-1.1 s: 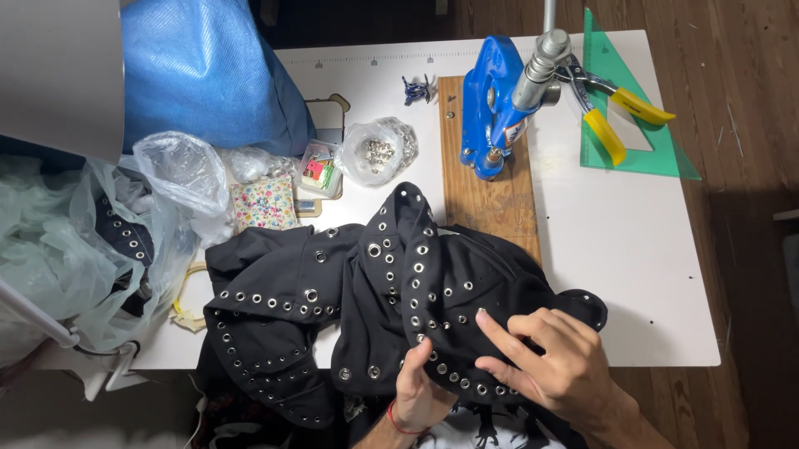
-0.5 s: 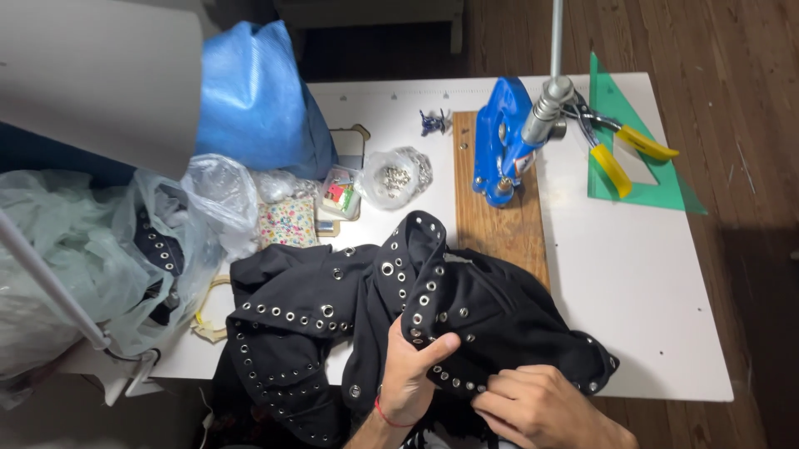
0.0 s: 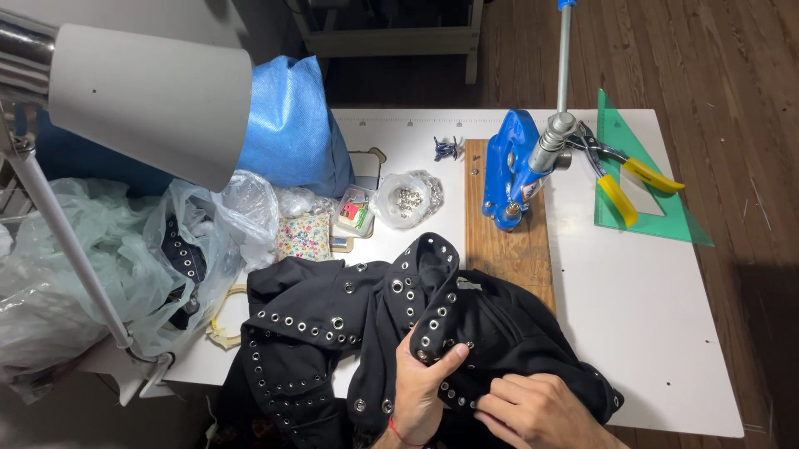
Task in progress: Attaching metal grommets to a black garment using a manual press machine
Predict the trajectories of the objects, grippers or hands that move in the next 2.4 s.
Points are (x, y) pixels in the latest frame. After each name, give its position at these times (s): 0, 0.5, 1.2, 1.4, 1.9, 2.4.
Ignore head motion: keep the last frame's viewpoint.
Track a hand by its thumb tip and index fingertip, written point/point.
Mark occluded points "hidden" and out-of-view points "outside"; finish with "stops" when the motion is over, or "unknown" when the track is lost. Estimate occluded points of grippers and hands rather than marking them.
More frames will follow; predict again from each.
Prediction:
left hand: (469, 344)/(450, 331) (467, 344)/(449, 326) (484, 367)/(455, 346) (483, 366)/(453, 352) stops
right hand: (476, 409)/(494, 412) (475, 404)/(493, 407) (477, 409)/(486, 402) (478, 407)/(487, 400) (478, 405)/(480, 394) (479, 407)/(480, 396)

